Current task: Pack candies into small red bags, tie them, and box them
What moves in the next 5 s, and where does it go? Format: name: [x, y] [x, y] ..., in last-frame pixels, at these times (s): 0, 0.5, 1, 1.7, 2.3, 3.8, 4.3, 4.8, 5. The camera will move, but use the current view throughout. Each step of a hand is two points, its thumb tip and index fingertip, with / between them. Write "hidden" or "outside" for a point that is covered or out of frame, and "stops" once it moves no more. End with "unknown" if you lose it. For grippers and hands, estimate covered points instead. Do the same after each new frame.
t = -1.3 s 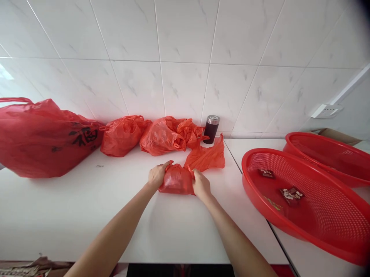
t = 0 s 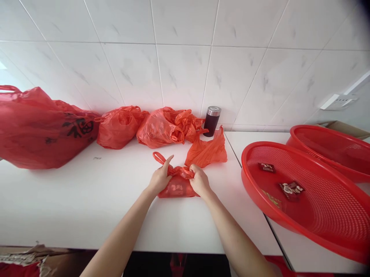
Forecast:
small red plastic bag of candies: [178, 185] [179, 181] [174, 195] [166, 195] [13, 201] outside stops
small red plastic bag: [208, 152] [208, 152] [208, 152] [208, 152] [208, 152] [190, 191] [196, 185] [182, 191] [180, 187]
left hand: [167, 177]/[172, 157] [171, 171]/[175, 158] [155, 165]/[158, 168] [164, 172]/[162, 171] [12, 181]/[9, 173] [178, 186]/[167, 192] [184, 175]/[186, 183] [157, 184]/[159, 189] [141, 186]/[144, 189]
right hand: [192, 176]/[192, 176] [191, 173]/[193, 175] [200, 164]/[206, 177] [213, 157]/[214, 161] [208, 163]/[208, 161] [195, 182]/[198, 181] unknown

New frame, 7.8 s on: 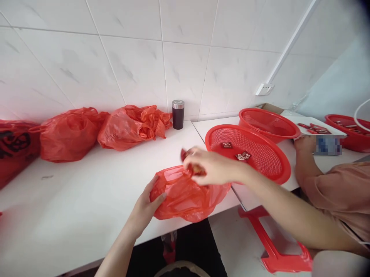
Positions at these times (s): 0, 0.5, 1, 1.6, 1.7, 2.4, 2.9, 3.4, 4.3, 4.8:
small red plastic bag: [188, 195] [183, 196] [181, 195] [181, 195] [181, 195] [181, 195] [181, 195] [184, 197] [176, 203] [167, 204]
red and gold candy packets: [193, 164] [183, 188] stops
dark red candy packets: [243, 156] [241, 155] [239, 154] [240, 155] [240, 157] [223, 150] [227, 146] [194, 161] [170, 199] [170, 199]
left hand: [165, 189]/[158, 175] [158, 194]/[153, 175] [132, 204]/[121, 190] [131, 208]/[118, 192] [132, 207]/[120, 191] [128, 212]/[117, 196] [127, 216]/[122, 201] [150, 207]/[153, 206] [146, 219]/[141, 230] [127, 213]/[134, 215]
right hand: [198, 179]/[188, 173] [207, 162]/[196, 158] [239, 162]/[235, 151] [236, 160]/[230, 150] [239, 166]/[232, 154] [221, 159]/[216, 151] [225, 151]/[223, 148] [196, 167]/[189, 162] [209, 204]/[202, 202] [193, 188]/[186, 178]

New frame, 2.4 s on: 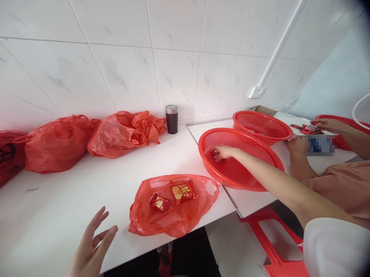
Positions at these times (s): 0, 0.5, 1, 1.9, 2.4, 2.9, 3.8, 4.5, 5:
small red plastic bag: [173, 204] [173, 204] [175, 206] [166, 214] [156, 216] [149, 226] [131, 227] [107, 210] [87, 211]
red and gold candy packets: [173, 197] [173, 197] [173, 197] [173, 197] [173, 197] [168, 214] hidden hidden hidden
dark red candy packets: [217, 154] [220, 149] [182, 169] [160, 210] [160, 210] [144, 217] hidden hidden hidden
left hand: [114, 226]/[105, 208] [113, 230]/[110, 213] [138, 219]/[143, 217] [133, 232]/[128, 246] [111, 228]/[120, 229] [96, 210]/[105, 215] [30, 161]/[49, 169] [129, 154]/[121, 164] [112, 170]/[108, 183]
right hand: [216, 163]/[211, 155] [219, 154]/[217, 152] [186, 175]/[178, 170] [200, 213]/[194, 211] [183, 196]/[177, 186] [200, 195]/[193, 189] [171, 138]/[172, 137] [66, 147]/[50, 146] [104, 191]/[89, 188]

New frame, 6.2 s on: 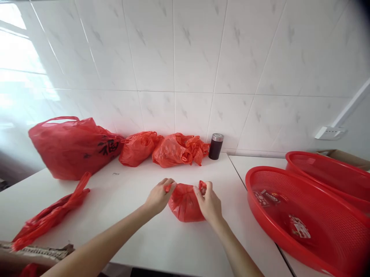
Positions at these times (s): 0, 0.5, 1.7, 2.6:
small red plastic bag: [187, 202] [193, 198] [193, 193] [190, 194]
right hand: [196, 188]/[201, 189] [204, 185]/[209, 191] [205, 182]/[207, 186] [211, 181]/[212, 184]

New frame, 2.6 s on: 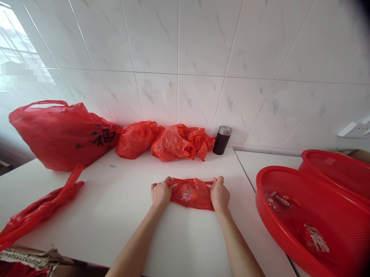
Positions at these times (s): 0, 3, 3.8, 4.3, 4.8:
small red plastic bag: [191, 193] hidden hidden [41, 213] [41, 213]
empty red plastic bag: [202, 144] [202, 144] [213, 154] [230, 164] [234, 233]
crumpled red plastic bag: hidden hidden [197, 171] [199, 177] [216, 168]
right hand: [215, 180]/[215, 183] [203, 150]/[202, 148] [224, 136]/[222, 130] [249, 147]/[248, 139] [238, 176]/[237, 172]

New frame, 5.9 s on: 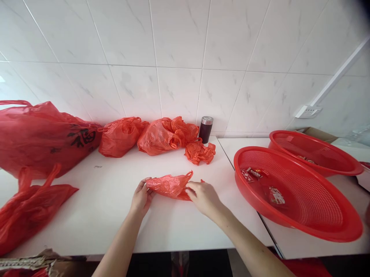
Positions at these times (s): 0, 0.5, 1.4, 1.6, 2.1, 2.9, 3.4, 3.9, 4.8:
empty red plastic bag: [171, 186] [185, 188] [183, 185] [181, 185] [182, 200] [194, 209] [191, 209] [185, 206] [196, 225]
left hand: [155, 182]/[152, 180] [170, 196]/[169, 185] [154, 204]/[163, 197] [147, 201]/[155, 190] [164, 209]/[168, 202] [171, 199]/[165, 178] [173, 197]/[177, 186] [159, 197]/[165, 194] [168, 215]/[176, 193]
right hand: [187, 191]/[181, 190] [170, 205]/[168, 189] [204, 182]/[199, 182] [206, 180]/[204, 185] [203, 180]/[205, 189] [205, 187]/[207, 193] [198, 195]/[194, 197] [211, 223]/[191, 201] [236, 204]/[224, 190]

